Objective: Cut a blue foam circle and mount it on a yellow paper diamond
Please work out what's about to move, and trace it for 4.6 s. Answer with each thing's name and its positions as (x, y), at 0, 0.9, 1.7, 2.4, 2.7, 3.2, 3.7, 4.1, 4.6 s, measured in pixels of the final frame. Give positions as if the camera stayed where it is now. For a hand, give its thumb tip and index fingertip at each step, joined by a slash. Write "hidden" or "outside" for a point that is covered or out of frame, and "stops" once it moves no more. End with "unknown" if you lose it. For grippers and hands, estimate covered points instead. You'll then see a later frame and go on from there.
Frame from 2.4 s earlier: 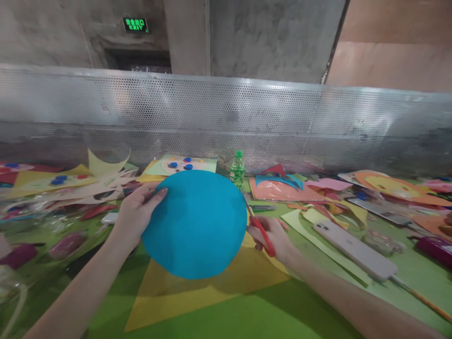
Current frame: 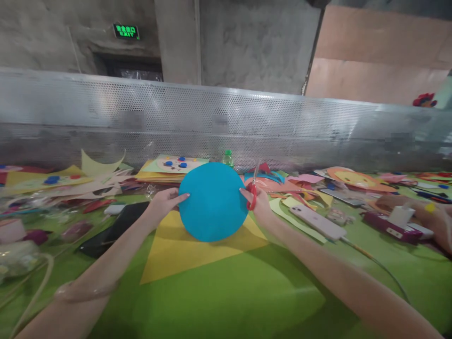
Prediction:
blue foam circle: (213, 202) (199, 224) (199, 229) stops
red-handled scissors: (253, 190) (247, 204) (247, 208) stops
right hand: (242, 190)/(249, 195) (245, 207)/(246, 208) (243, 213)/(245, 212) stops

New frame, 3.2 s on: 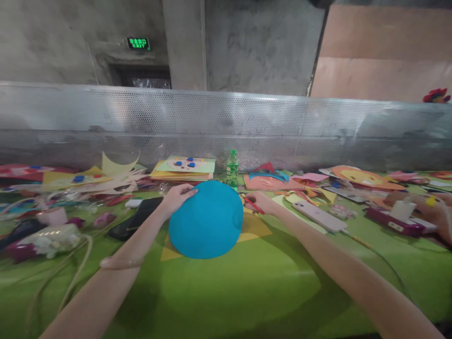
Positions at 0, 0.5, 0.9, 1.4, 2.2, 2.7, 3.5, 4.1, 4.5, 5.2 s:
blue foam circle: (206, 219) (206, 220) (205, 221) (205, 221) (205, 221) (204, 221) (204, 222) (204, 223) (204, 224) (207, 230)
right hand: (246, 207)/(247, 208) (246, 207)/(246, 207) (245, 207)/(249, 208) (244, 206)/(249, 206) (245, 209)/(246, 209) (245, 209)/(245, 209) (244, 208)/(248, 209) (246, 210)/(251, 210) (247, 210)/(252, 211) (237, 204)/(241, 205)

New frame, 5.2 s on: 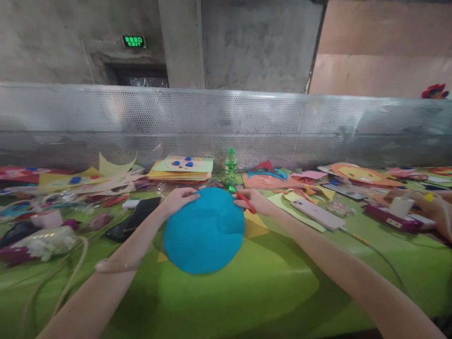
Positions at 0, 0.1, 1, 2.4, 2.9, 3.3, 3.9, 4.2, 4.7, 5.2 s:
blue foam circle: (205, 230) (208, 227) (205, 201) (209, 211) stops
red-handled scissors: (244, 200) (244, 197) (253, 194) (252, 198) stops
left hand: (201, 196)/(201, 198) (199, 194)/(201, 196) (189, 187)/(189, 186) (197, 192)/(197, 192) stops
right hand: (234, 203)/(239, 204) (235, 201)/(241, 202) (252, 202)/(251, 202) (249, 203)/(251, 204) stops

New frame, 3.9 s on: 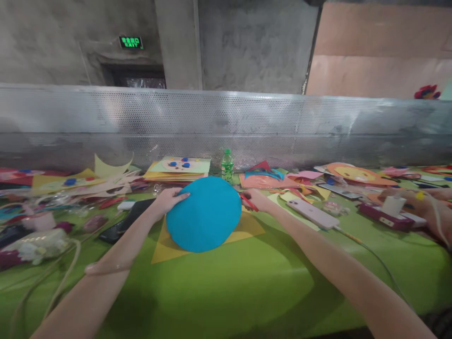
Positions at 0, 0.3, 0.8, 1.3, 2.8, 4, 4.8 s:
blue foam circle: (204, 214) (203, 214) (202, 214) (201, 213) (205, 224) stops

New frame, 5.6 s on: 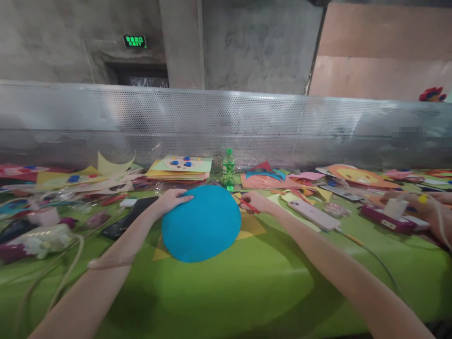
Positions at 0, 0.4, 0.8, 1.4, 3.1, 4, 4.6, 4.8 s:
blue foam circle: (202, 223) (201, 225) (202, 209) (194, 182) (207, 183) (208, 187) stops
red-handled scissors: (246, 202) (246, 203) (248, 195) (246, 193) hidden (249, 186) stops
left hand: (195, 197)/(196, 197) (194, 198)/(196, 197) (189, 188)/(190, 187) (172, 176)/(172, 175) (187, 187)/(189, 185) stops
right hand: (242, 208)/(246, 208) (242, 208)/(246, 209) (243, 199)/(249, 201) (237, 192)/(241, 194) unknown

